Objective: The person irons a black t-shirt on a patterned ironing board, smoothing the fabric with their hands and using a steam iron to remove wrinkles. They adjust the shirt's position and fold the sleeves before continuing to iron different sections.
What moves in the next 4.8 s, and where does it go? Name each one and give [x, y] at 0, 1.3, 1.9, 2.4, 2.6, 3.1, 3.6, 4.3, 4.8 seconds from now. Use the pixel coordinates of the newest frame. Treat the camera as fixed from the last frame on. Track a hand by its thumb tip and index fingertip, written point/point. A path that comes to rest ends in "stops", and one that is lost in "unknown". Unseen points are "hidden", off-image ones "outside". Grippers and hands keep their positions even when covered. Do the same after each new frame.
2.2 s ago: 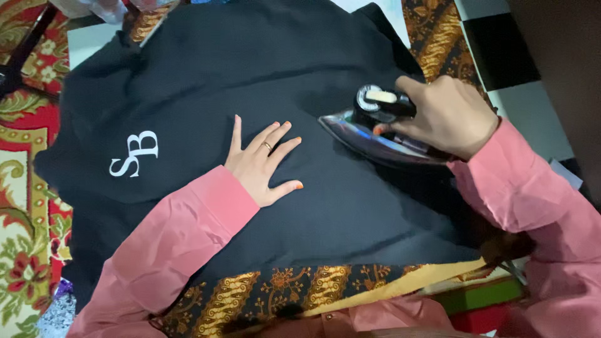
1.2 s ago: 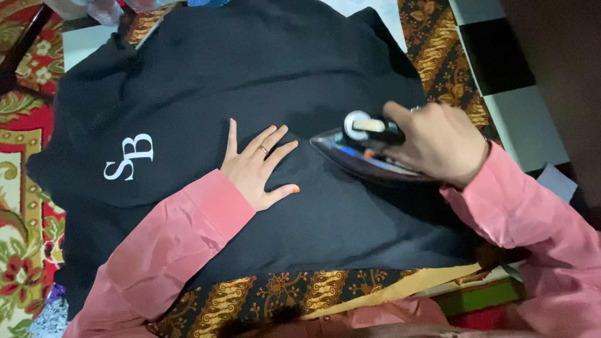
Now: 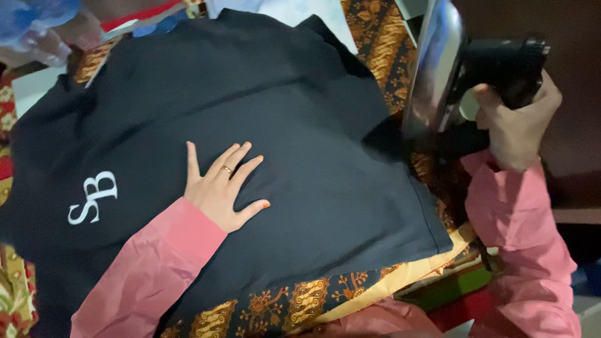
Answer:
black and chrome iron: [465, 84] [484, 82] stops
black t-shirt with white SB logo: [221, 169] [221, 169] [221, 169] [221, 169] [221, 169] [217, 150] [218, 147] [226, 144] [231, 146]
left hand: [266, 202]/[256, 155] [349, 160]/[355, 127] [239, 132]/[221, 100] [145, 99]/[132, 82] [109, 102]/[91, 88] [92, 149]/[46, 151] [85, 149]/[67, 138] [144, 118]/[135, 120] [143, 124]/[133, 113]
right hand: [471, 86]/[483, 87] [499, 103]/[587, 73] [268, 71]/[241, 31] [309, 11]/outside [330, 11]/outside [338, 45]/[366, 26] [337, 48]/[354, 27] [328, 56]/[348, 33] [312, 58]/[326, 44]

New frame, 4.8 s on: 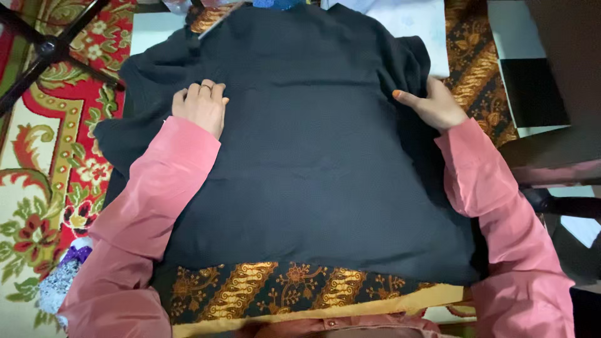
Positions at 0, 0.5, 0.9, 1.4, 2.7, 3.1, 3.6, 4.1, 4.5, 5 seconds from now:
black t-shirt with white SB logo: [296, 146] [301, 140] [304, 153] [299, 203] [294, 198] [299, 189] [292, 172] [293, 182] [292, 177] [293, 176]
left hand: [224, 99]/[219, 87] [219, 87]/[212, 86] [192, 94]/[184, 94] [182, 210]/[175, 210] [245, 150]/[239, 141] [231, 158]/[221, 139] [191, 117]/[177, 101] [238, 142]/[219, 117] [431, 208]/[453, 209] [429, 210]/[445, 213]
right hand: [394, 93]/[408, 84] [397, 76]/[400, 80] [424, 76]/[418, 76] [435, 199]/[428, 183] [375, 132]/[369, 115] [423, 97]/[430, 87] [440, 81]/[441, 76] [450, 140]/[461, 89] [445, 125]/[457, 86] [452, 128]/[461, 99]

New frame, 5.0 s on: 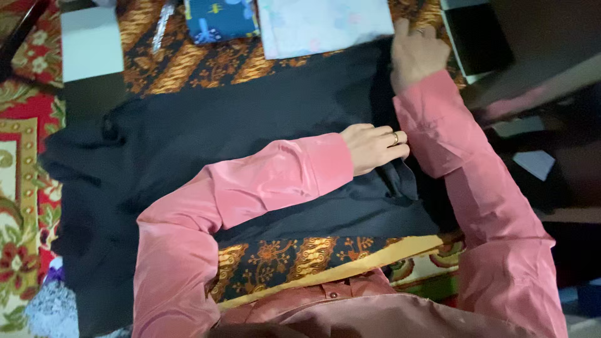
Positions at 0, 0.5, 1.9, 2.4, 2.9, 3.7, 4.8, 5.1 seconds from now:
black and chrome iron: [545, 105] [545, 105] [545, 105] [514, 92] [429, 36] [304, 73] [366, 39] [396, 28]
black t-shirt with white SB logo: [249, 146] [242, 148] [234, 143] stops
left hand: [387, 154]/[401, 154] [388, 158]/[405, 150] [377, 152]/[392, 125] [370, 157]/[387, 130] [298, 153]/[302, 120] [256, 163]/[256, 127] stops
right hand: [402, 65]/[407, 30] [377, 69]/[375, 32] [494, 129]/[568, 125] [516, 112]/[510, 115] [470, 41]/[480, 22] [311, 86]/[331, 38] [367, 45]/outside [399, 29]/outside

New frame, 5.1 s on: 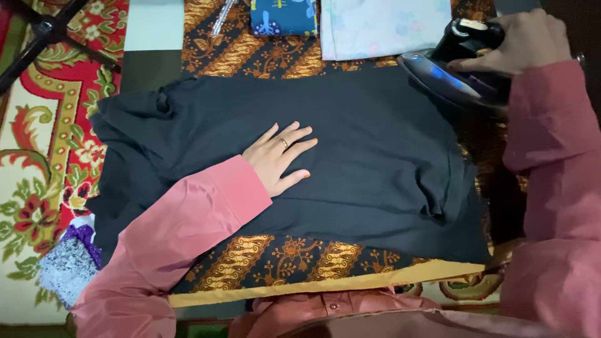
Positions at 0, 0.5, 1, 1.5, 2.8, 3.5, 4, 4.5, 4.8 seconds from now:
black and chrome iron: [462, 68] [391, 98] [403, 79] [342, 94] [294, 85] [247, 84] [217, 105] [245, 93] [225, 112]
left hand: [306, 175]/[314, 140] [303, 177]/[311, 141] [302, 175]/[309, 140] [302, 171]/[304, 139] [243, 151]/[222, 118] [203, 145]/[165, 117] [164, 123]/[142, 96] [188, 139]/[174, 124] [202, 148]/[188, 144]
right hand: [462, 69]/[501, 38] [387, 110]/[405, 61] [403, 92]/[427, 40] [334, 106]/[359, 62] [287, 97]/[307, 54] [239, 96]/[258, 50] [205, 117]/[220, 69] [237, 107]/[258, 63] [221, 122]/[238, 78]

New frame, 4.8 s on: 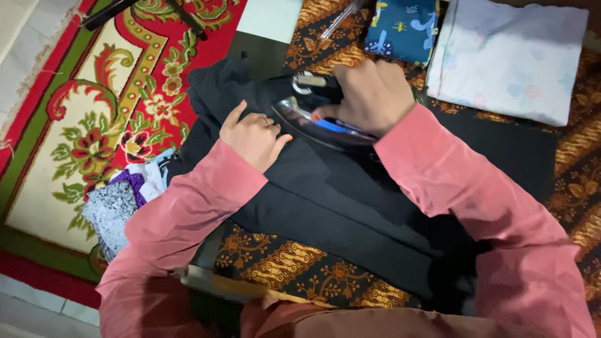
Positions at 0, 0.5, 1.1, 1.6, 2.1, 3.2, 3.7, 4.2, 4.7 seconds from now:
black and chrome iron: [321, 113] [350, 96] [335, 113] [402, 130] [393, 134] [482, 164] [498, 196] [527, 186] [529, 190]
left hand: [286, 136]/[274, 128] [280, 132]/[270, 125] [300, 166]/[307, 161] [314, 155]/[321, 150] [336, 170]/[349, 167] [392, 185]/[410, 182] [390, 181]/[410, 177] stops
right hand: [317, 120]/[347, 87] [337, 94]/[373, 62] [326, 116]/[364, 87] [395, 132]/[431, 107] [386, 132]/[425, 107] [477, 156]/[524, 148] [499, 201]/[534, 177] [519, 178]/[567, 173] [522, 186]/[577, 187]

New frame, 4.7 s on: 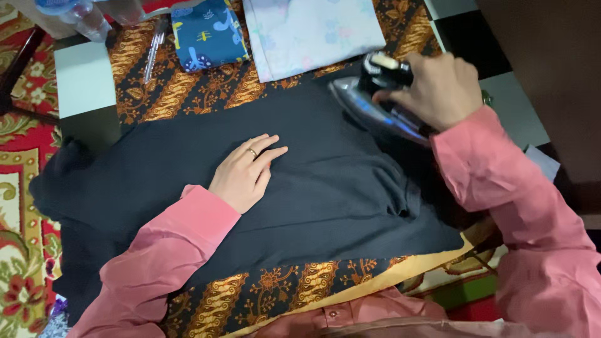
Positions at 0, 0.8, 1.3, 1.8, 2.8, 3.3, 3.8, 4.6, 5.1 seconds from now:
black and chrome iron: [383, 99] [388, 106] [395, 92] [380, 107] [384, 102] [393, 121] [411, 84] [469, 65] [500, 83]
left hand: [267, 165]/[281, 150] [267, 164]/[282, 149] [264, 167]/[279, 152] [326, 167]/[337, 147] [326, 165]/[339, 145] [326, 166]/[339, 147] [325, 166]/[337, 146] [331, 170]/[344, 147] [382, 143]/[394, 125]
right hand: [375, 99]/[414, 73] [382, 110]/[418, 80] [390, 90]/[428, 65] [373, 107]/[403, 78] [375, 101]/[408, 70] [386, 128]/[408, 90] [403, 77]/[445, 53] [491, 60]/[500, 59] [513, 97]/[519, 90]

